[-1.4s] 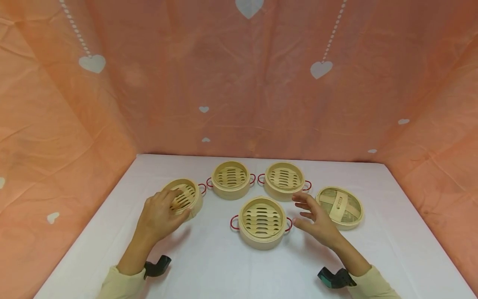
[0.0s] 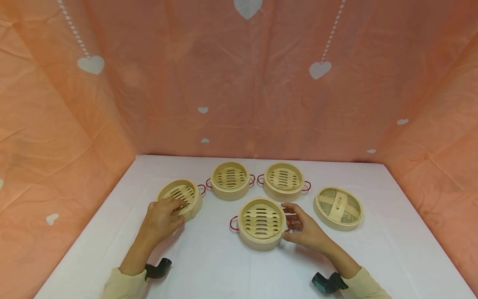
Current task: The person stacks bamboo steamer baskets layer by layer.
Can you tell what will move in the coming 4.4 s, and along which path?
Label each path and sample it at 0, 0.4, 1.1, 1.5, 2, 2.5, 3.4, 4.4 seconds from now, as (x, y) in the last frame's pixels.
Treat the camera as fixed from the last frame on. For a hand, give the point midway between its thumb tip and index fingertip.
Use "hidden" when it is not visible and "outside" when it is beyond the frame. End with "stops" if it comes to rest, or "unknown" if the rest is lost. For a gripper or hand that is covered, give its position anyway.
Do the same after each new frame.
bamboo steamer basket with red handles: (179, 199) (179, 199) (180, 192) (186, 186) (200, 184) (219, 187) (242, 199) (259, 215)
left hand: (180, 212) (180, 210) (181, 206) (188, 204) (203, 203) (220, 208) (241, 219) (257, 235)

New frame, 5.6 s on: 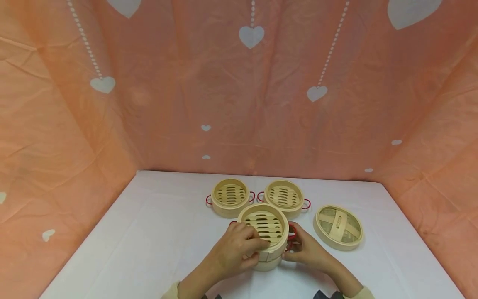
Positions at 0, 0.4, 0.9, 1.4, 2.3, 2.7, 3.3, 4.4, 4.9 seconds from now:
left hand: (260, 251) (259, 250) (246, 243) (227, 230) (223, 208) (227, 204) stops
right hand: (278, 239) (279, 238) (281, 231) (276, 227) stops

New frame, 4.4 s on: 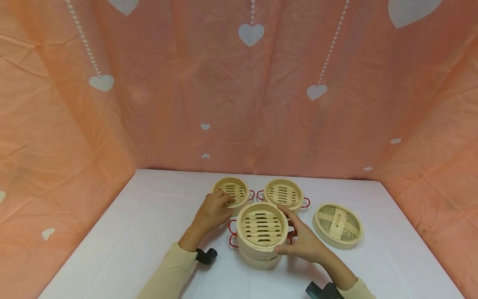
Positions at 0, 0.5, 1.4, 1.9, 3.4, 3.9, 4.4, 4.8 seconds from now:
bamboo steamer basket with red handles: (231, 196) (231, 196) (228, 197) (222, 195) (231, 193) (248, 202) (258, 209) (262, 214)
left hand: (228, 206) (228, 206) (227, 208) (224, 205) (231, 210) (247, 223) (256, 230) (260, 235)

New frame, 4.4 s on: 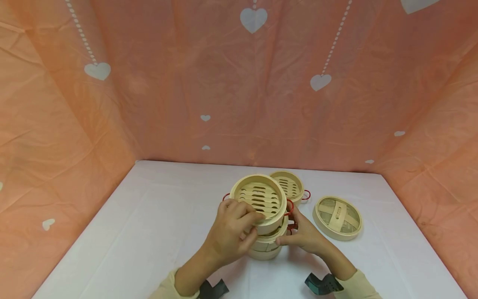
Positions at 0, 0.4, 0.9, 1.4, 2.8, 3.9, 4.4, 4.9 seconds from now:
bamboo steamer basket with red handles: (258, 203) (263, 208) stops
left hand: (256, 224) (261, 229) (263, 229) (263, 229) (246, 205) (249, 209) stops
right hand: (274, 219) (274, 223) (273, 223) (273, 223) (302, 210) (277, 197) stops

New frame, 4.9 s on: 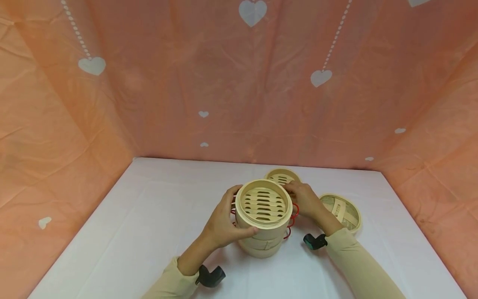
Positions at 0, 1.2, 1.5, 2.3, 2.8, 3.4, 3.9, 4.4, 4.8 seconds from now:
bamboo steamer basket with red handles: (283, 184) (290, 183) (293, 180) (305, 164) (303, 164) (288, 173) (274, 185) (267, 193) (266, 195)
right hand: (276, 195) (283, 192) (289, 190) (302, 173) (302, 175) (289, 187) (275, 200) (268, 208) (265, 212)

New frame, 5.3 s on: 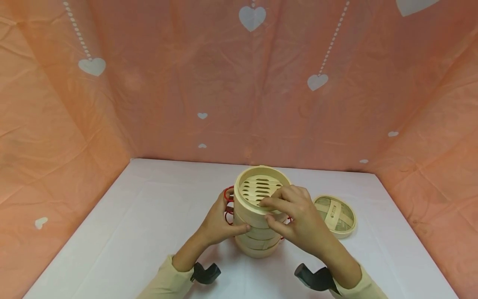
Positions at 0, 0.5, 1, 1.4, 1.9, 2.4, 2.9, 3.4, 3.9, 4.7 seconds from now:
left hand: (243, 206) (241, 204) (238, 192) (241, 190) stops
right hand: (261, 212) (271, 209) (303, 200) (312, 205) (317, 214) (320, 220) (321, 223) stops

